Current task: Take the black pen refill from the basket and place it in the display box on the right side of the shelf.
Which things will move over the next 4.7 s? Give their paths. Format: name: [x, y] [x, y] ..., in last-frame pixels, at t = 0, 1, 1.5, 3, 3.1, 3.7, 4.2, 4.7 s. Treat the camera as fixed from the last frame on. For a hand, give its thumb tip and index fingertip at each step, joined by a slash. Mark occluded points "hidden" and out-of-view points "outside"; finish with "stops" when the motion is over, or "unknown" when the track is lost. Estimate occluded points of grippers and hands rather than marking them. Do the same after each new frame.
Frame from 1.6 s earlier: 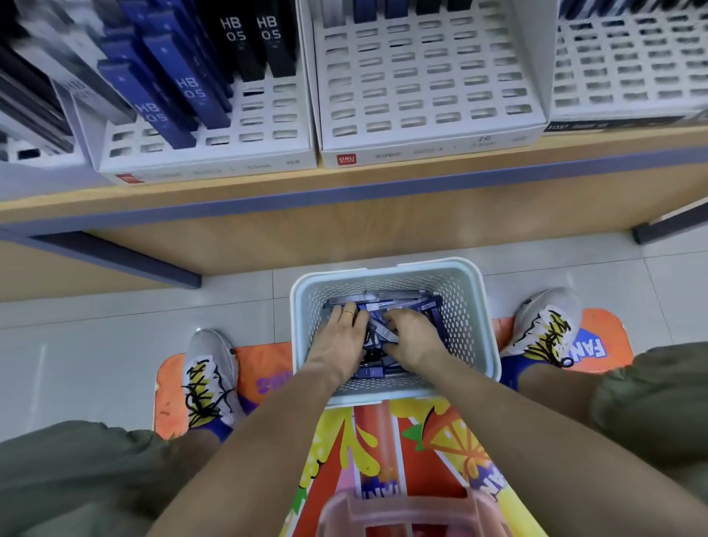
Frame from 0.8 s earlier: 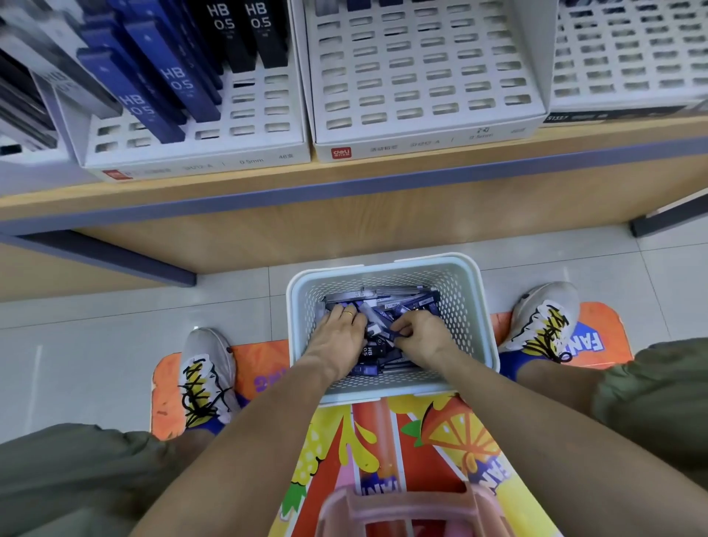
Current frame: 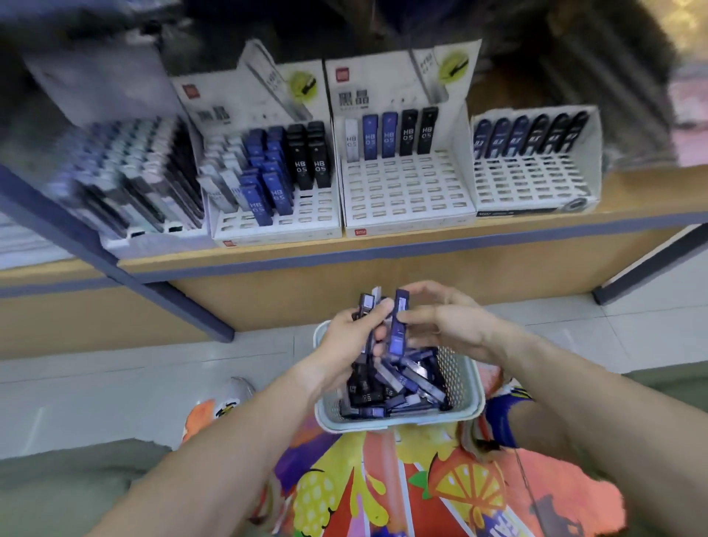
bunch of lead refill cases: [366, 316] [234, 221] [205, 263] [221, 266] [220, 268] [208, 264] [169, 273] [159, 285]
blue lead refill case: [398, 323] [294, 193] [279, 178] hidden hidden hidden [276, 201] [276, 201]
grey lead refill case: hidden [257, 181] hidden hidden hidden [271, 184] [217, 176] [207, 197]
left hand: [394, 301]/[384, 329] [286, 185]/[274, 195] [237, 211]/[240, 214] [273, 218]/[274, 229] [272, 217]/[273, 228] [246, 201]/[264, 221] [183, 202]/[210, 214] [167, 227]/[183, 238]
right hand: [397, 319]/[394, 295] [281, 154]/[279, 144] [281, 166]/[282, 136] [237, 194]/[248, 185] [234, 196]/[242, 187] [269, 129]/[289, 127] [220, 146]/[213, 121] [193, 180]/[190, 166]

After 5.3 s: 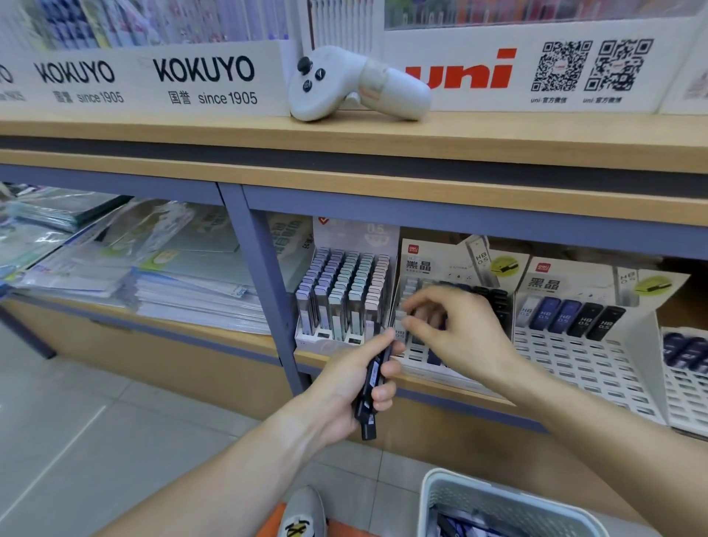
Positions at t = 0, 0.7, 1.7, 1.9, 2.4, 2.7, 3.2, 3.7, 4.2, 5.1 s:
bunch of lead refill cases: [370, 393] [435, 418] [494, 415] [519, 396] [525, 381] [536, 380] [539, 402] [527, 397] [536, 386] hidden
black lead refill case: hidden [449, 385] [617, 323] [608, 324] [593, 326] [585, 328] stops
black lead refill case: hidden hidden hidden hidden hidden hidden [563, 373] [635, 328] [615, 331] [627, 327]
left hand: [399, 331]/[407, 351] [499, 391]/[486, 410] [523, 370]/[529, 383] [547, 355]/[541, 363] [549, 330]/[556, 342] [555, 326]/[577, 342] [600, 369]/[574, 357] [536, 365]/[561, 372] [544, 356]/[554, 357] [543, 347]/[564, 346]
right hand: [406, 319]/[405, 314] [465, 374]/[464, 374] [643, 316]/[653, 301] [633, 324]/[633, 310] [615, 323]/[614, 310] [604, 323]/[600, 310] [574, 344]/[571, 344] [654, 327]/[655, 309] [638, 331]/[623, 314] [585, 384]/[573, 340]

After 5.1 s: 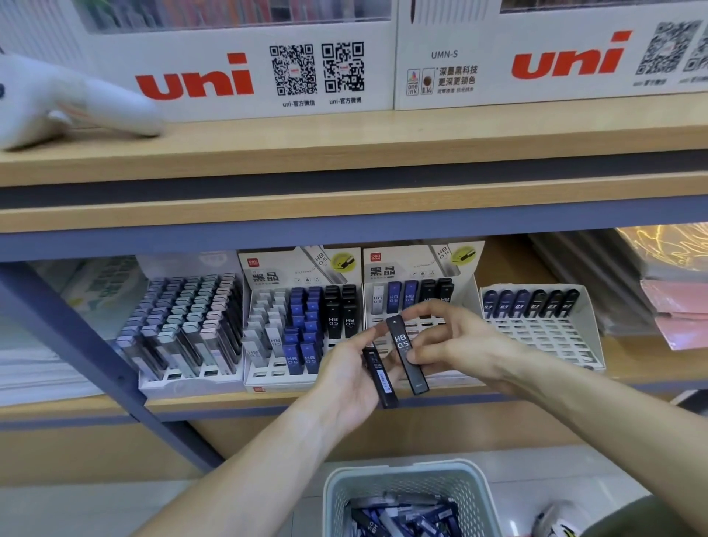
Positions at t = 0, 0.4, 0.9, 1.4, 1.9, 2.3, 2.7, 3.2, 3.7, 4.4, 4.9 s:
black lead refill case: [407, 354] [434, 334] [462, 308] [459, 303] [453, 304] [449, 305] stops
black lead refill case: [379, 376] [386, 347] [408, 326] [429, 297] [431, 303] [428, 304] [429, 304] stops
left hand: [380, 333]/[399, 328] [391, 328]/[398, 320] [414, 307]/[415, 303] [428, 289]/[424, 276] [428, 296]/[428, 283] [425, 304]/[427, 289] [424, 304]/[430, 288] [418, 337]/[427, 297] outside/[368, 517] outside/[359, 536] outside/[358, 523]
right hand: [411, 361]/[402, 321] [439, 337]/[426, 295] [469, 295]/[472, 278] [470, 294]/[473, 283] [463, 296]/[462, 285] [457, 299]/[457, 287] [464, 301]/[448, 285] [458, 334]/[443, 313] outside/[438, 536] outside outside

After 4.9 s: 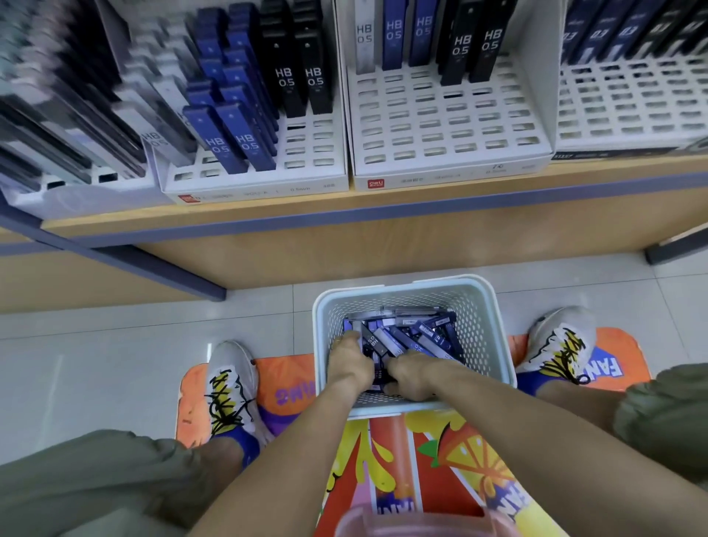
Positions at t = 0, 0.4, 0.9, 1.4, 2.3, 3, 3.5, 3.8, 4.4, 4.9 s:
bunch of blue and black lead refill cases: hidden [374, 340] [362, 316] [260, 242] [154, 168] [318, 104] [328, 111] [323, 130] [231, 128] [188, 123]
blue lead refill case: hidden hidden [397, 343] [357, 324] [277, 133] outside [389, 25] hidden hidden hidden
black lead refill case: hidden hidden hidden hidden hidden hidden hidden [347, 77] [320, 42] [287, 54]
left hand: [355, 362]/[355, 332] [373, 327]/[358, 330] [363, 291]/[384, 302] [269, 201]/[298, 221] [186, 106]/[214, 142] [349, 75]/[366, 90] [356, 85]/[368, 106] [358, 100]/[361, 124] [277, 80]/[296, 112] [198, 27]/[237, 88]
right hand: [383, 385]/[393, 376] [398, 348]/[398, 341] [393, 319]/[381, 323] [391, 342]/[364, 316] [279, 158]/[279, 64] [415, 6]/outside [416, 20]/outside [345, 23]/[344, 19] [359, 17]/outside [293, 72]/outside

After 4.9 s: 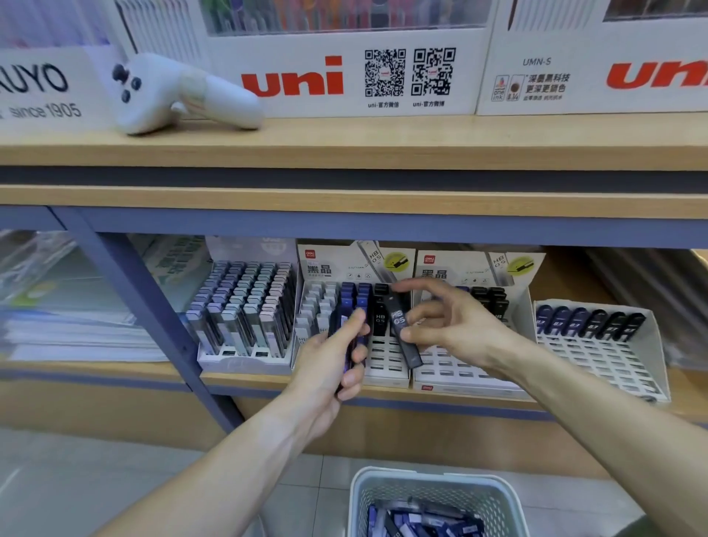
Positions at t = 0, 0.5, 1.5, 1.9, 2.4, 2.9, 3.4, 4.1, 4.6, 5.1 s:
bunch of blue and black lead refill cases: [345, 349] [346, 357] [331, 358] [327, 341] [344, 341] [382, 351] [394, 349] [386, 362] [344, 338] [343, 358]
black lead refill case: [403, 331] [379, 319] stops
blue lead refill case: hidden hidden [376, 338] [376, 341] [383, 350] [464, 290] [459, 306] [461, 303] stops
black lead refill case: hidden hidden hidden hidden hidden hidden hidden [417, 332] [406, 354] [408, 318]
left hand: [366, 315]/[370, 335] [356, 333]/[375, 341] [355, 327]/[364, 341] [365, 333]/[362, 342] [390, 342]/[379, 332] [392, 313]/[410, 342] [400, 323]/[429, 334] [406, 327]/[419, 348] [377, 336]/[377, 355] [342, 343]/[377, 351]
right hand: [402, 336]/[394, 294] [381, 313]/[381, 298] [398, 329]/[399, 323] [387, 354]/[379, 357] [395, 349]/[386, 351] [476, 281]/[482, 269] [468, 307]/[465, 296] [430, 317]/[429, 306] [406, 357]/[407, 345] [414, 311]/[416, 290]

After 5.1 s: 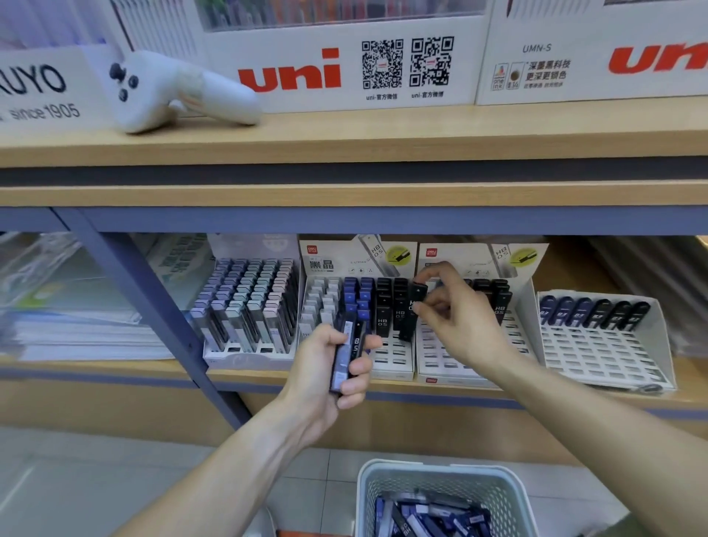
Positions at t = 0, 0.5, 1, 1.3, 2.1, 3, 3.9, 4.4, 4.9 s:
black lead refill case: hidden hidden [366, 353] [382, 331] [372, 340] [416, 316] [406, 326] stops
black lead refill case: hidden hidden [354, 357] [361, 360] [339, 355] [361, 307] [386, 317] [383, 326] [383, 327]
left hand: [345, 337]/[381, 345] [360, 337]/[368, 336] [373, 351]/[371, 339] [383, 346]/[389, 338] [376, 353]/[371, 338] [360, 306]/[349, 281] [388, 316]/[392, 294] [391, 322]/[392, 304] [385, 318]/[392, 306]
right hand: [417, 304]/[419, 283] [404, 313]/[401, 294] [380, 310]/[383, 296] [394, 323]/[393, 306] [397, 329]/[404, 319] [422, 306]/[428, 283] [411, 322]/[412, 308] [409, 323]/[409, 309] [409, 322]/[401, 311]

